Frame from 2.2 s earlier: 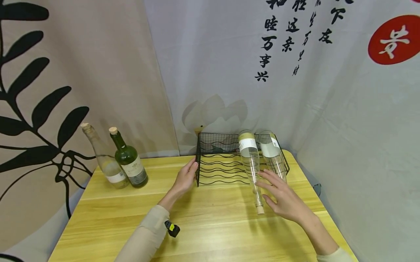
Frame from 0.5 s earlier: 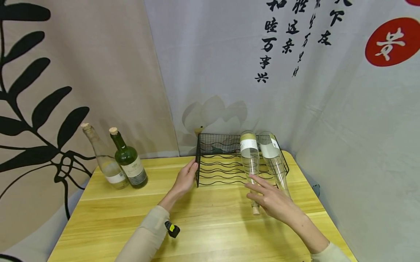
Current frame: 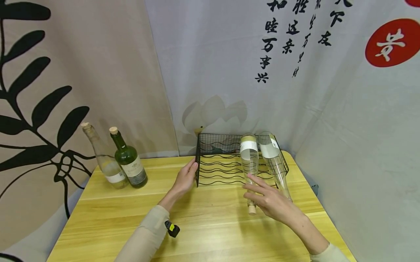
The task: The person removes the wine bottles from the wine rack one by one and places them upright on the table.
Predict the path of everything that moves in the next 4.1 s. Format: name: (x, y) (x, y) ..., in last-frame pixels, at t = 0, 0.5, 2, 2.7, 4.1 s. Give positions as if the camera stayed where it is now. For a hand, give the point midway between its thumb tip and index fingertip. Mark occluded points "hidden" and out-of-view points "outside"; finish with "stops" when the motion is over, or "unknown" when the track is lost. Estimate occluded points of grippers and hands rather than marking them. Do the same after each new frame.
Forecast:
clear corked wine bottle with white label: (250, 162) (249, 162) (252, 146) (253, 143) (247, 168)
right hand: (245, 198) (245, 191) (250, 149) (254, 139) (249, 154)

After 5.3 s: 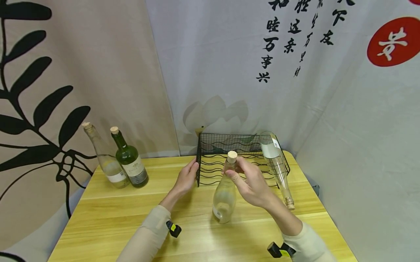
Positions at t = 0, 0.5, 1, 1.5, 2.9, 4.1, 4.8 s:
right hand: (221, 169) (218, 172) (218, 171) (219, 174) (224, 169) (259, 158) (277, 153)

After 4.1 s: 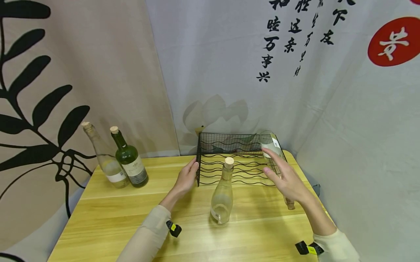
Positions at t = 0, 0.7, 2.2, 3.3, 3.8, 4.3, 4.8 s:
right hand: (259, 158) (277, 153) (283, 157) (282, 159) stops

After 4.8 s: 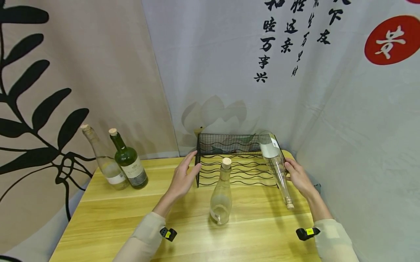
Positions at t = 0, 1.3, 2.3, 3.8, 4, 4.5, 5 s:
clear corked wine bottle with white label: (221, 197) (221, 197) (221, 197) (218, 198) (213, 195) (196, 189) (183, 184)
left hand: (195, 156) (217, 166) (225, 173) (220, 170) (215, 168) (196, 161) (178, 155)

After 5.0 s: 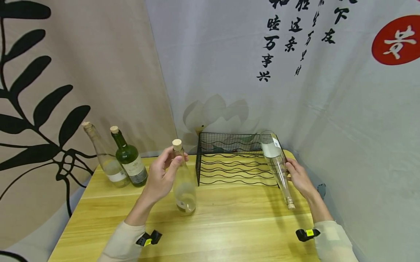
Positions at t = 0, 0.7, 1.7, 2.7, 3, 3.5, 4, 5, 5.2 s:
clear corked wine bottle with white label: (184, 183) (166, 174) (153, 162) (151, 159) stops
left hand: (179, 154) (159, 146) (143, 133) (143, 129) (142, 129) (141, 129) (139, 130) (137, 128) (136, 127)

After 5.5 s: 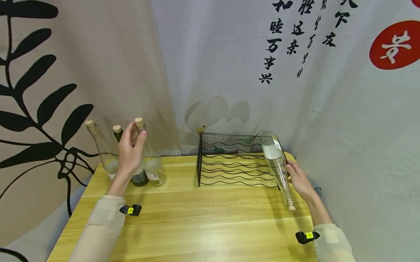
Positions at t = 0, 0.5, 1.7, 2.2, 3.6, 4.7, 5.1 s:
left hand: (136, 126) (136, 123) (185, 135) (196, 143) (196, 153) stops

